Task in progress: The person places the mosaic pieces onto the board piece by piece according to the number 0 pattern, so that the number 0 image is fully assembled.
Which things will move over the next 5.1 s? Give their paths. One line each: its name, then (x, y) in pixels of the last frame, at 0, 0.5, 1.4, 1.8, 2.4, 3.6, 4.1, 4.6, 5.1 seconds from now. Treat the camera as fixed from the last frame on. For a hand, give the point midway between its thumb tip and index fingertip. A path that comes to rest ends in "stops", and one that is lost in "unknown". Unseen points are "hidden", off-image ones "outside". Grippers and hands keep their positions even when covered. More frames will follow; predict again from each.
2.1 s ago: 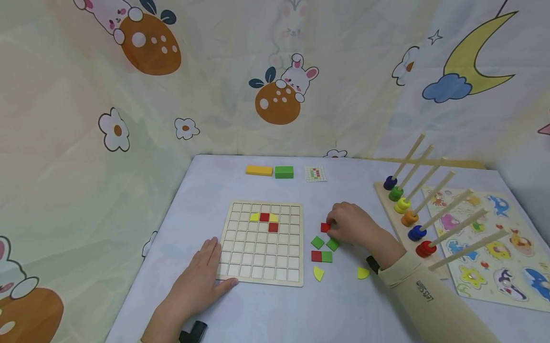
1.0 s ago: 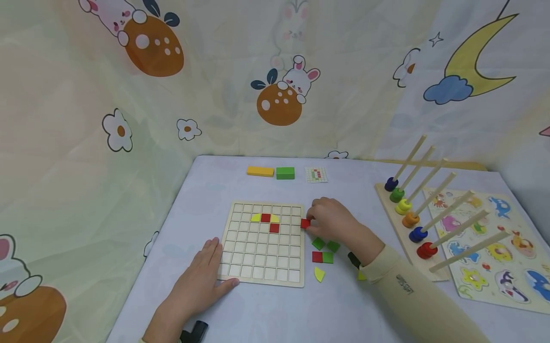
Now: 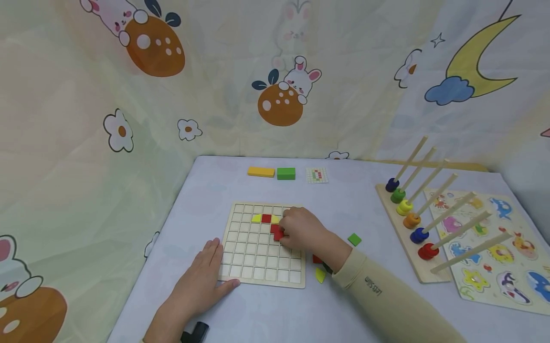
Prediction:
right hand: (285, 239) (281, 242) (279, 242) (279, 243) (296, 227) (321, 258) stops

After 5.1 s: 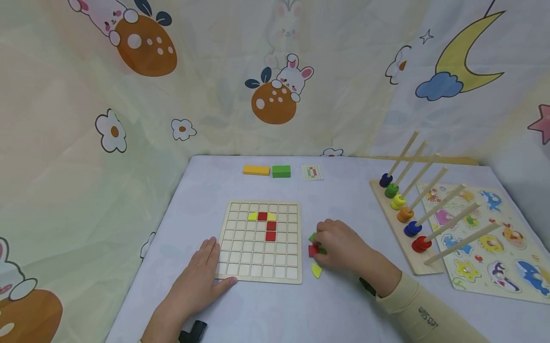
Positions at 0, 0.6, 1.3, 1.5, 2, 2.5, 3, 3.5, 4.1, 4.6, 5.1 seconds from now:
red square tile: (313, 251) (309, 239) (296, 237) (290, 237) (275, 244) (270, 247) stops
right hand: (318, 255) (312, 245) (300, 242) (295, 242) (281, 247) (278, 251) (276, 252) (276, 250) (304, 230) (334, 234) (354, 252)

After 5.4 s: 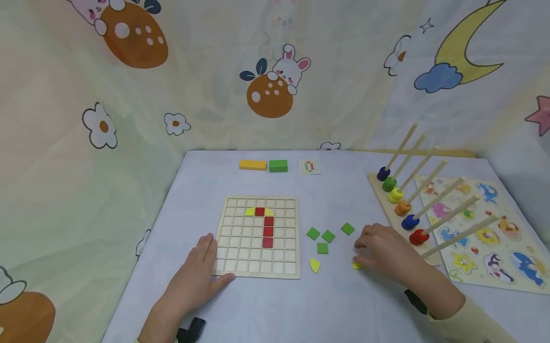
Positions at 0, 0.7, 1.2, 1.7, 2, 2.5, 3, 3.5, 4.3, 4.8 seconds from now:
yellow quarter-circle tile: (357, 265) (358, 263) (358, 261) (338, 247) (314, 241) (289, 242) (270, 246) (266, 251) stops
right hand: (357, 259) (358, 270) (358, 267) (340, 253) (317, 245) (289, 246) (273, 251) (270, 257) stops

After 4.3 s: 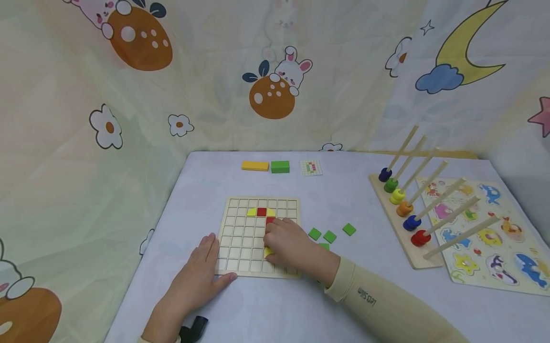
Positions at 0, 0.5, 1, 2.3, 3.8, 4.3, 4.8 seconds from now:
right hand: (272, 256) (271, 256) (270, 256) (308, 226) (330, 253) stops

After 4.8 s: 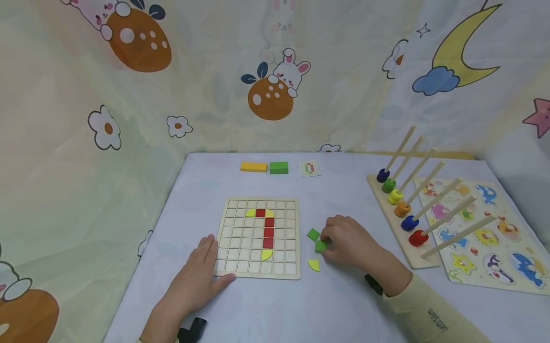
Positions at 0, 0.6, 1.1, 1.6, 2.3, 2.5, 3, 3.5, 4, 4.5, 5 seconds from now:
green square tile: (320, 247) (298, 238) (278, 241) (262, 249) (256, 254) stops
right hand: (326, 250) (304, 242) (283, 246) (271, 253) (263, 257) (261, 258) (260, 257) (274, 245) (299, 236) (315, 251) (322, 267)

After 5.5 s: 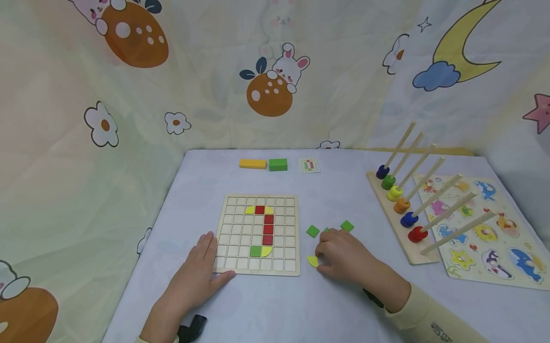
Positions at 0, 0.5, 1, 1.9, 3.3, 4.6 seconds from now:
yellow quarter-circle tile: (313, 260) (311, 258) (299, 248) (267, 243) (244, 250) (245, 250)
right hand: (322, 265) (320, 261) (305, 252) (276, 248) (249, 257) (262, 243)

